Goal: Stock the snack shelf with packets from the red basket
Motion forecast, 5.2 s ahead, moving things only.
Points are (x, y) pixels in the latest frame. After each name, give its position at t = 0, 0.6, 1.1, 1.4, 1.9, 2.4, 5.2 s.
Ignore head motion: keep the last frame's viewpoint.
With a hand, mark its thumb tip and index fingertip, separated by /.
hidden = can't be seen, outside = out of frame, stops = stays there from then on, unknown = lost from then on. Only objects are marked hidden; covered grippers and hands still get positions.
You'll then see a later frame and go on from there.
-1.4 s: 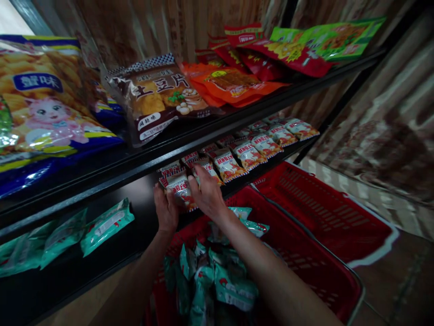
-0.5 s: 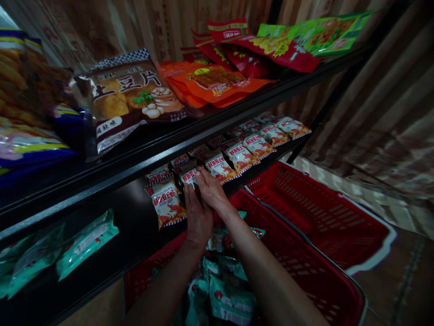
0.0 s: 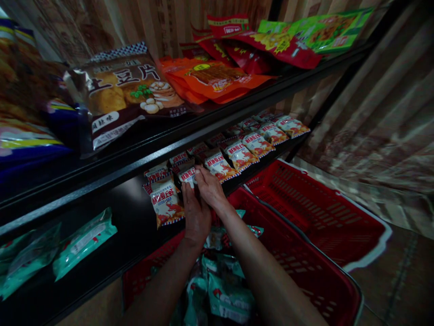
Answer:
teal and white snack packet: (84, 243) (84, 243) (84, 243) (80, 242) (77, 257) (101, 272) outside
left hand: (202, 193)/(191, 183) (159, 304)/(165, 267) outside/(74, 323) (82, 265)/(76, 240) (72, 279)/(86, 256) outside/(88, 283) outside
right hand: (197, 171)/(193, 166) (162, 247)/(151, 240) (77, 306)/(78, 302) (100, 229)/(112, 216) (71, 257)/(85, 259) (76, 312)/(72, 308) outside

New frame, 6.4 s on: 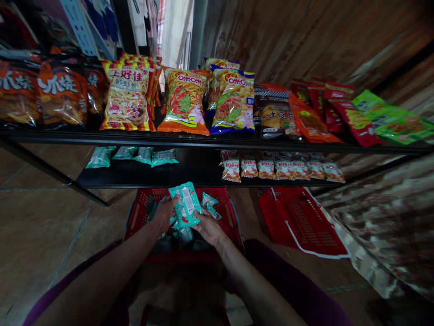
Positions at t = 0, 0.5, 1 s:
teal and white snack packet: (186, 204) (189, 194) (198, 167)
left hand: (181, 195)/(181, 197) (185, 183)/(183, 184) (197, 171)/(195, 170)
right hand: (195, 210)/(192, 207) (198, 208)/(199, 206) (202, 177)/(205, 176)

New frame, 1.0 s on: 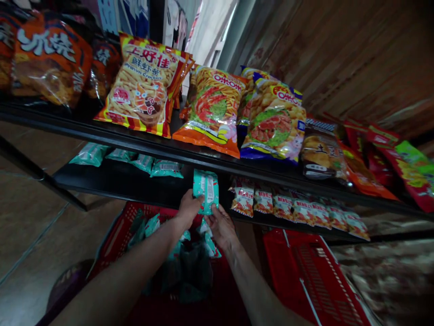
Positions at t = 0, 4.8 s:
teal and white snack packet: (205, 191) (205, 172)
left hand: (204, 196)/(201, 194) (202, 172)/(200, 169)

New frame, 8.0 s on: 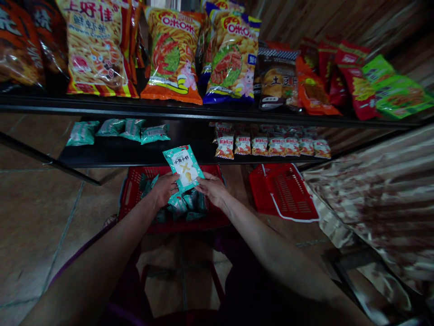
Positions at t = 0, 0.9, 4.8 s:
left hand: (182, 176)/(181, 173) (181, 171)/(181, 171) (183, 149)/(183, 145)
right hand: (195, 179)/(197, 174) (191, 178)/(193, 178) (160, 142)/(155, 129)

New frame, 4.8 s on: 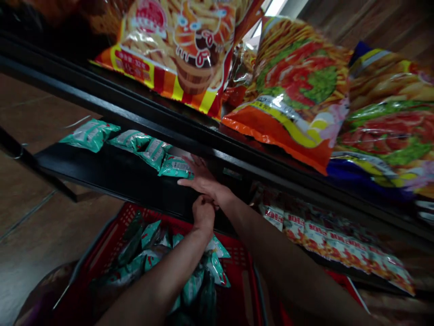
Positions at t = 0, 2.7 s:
teal and white snack packet: (177, 167) (196, 264)
right hand: (181, 181)/(182, 161) (246, 322)/(252, 315)

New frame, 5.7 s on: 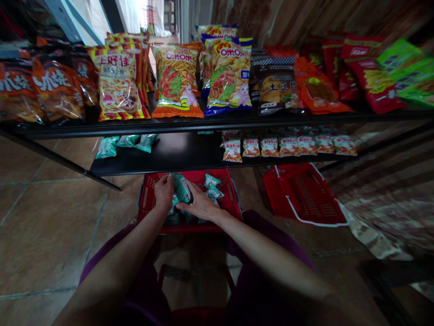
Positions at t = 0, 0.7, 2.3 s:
teal and white snack packet: (181, 188) (189, 181) (186, 182)
right hand: (177, 207)/(183, 180) (196, 185)/(190, 179) (196, 194)/(199, 194)

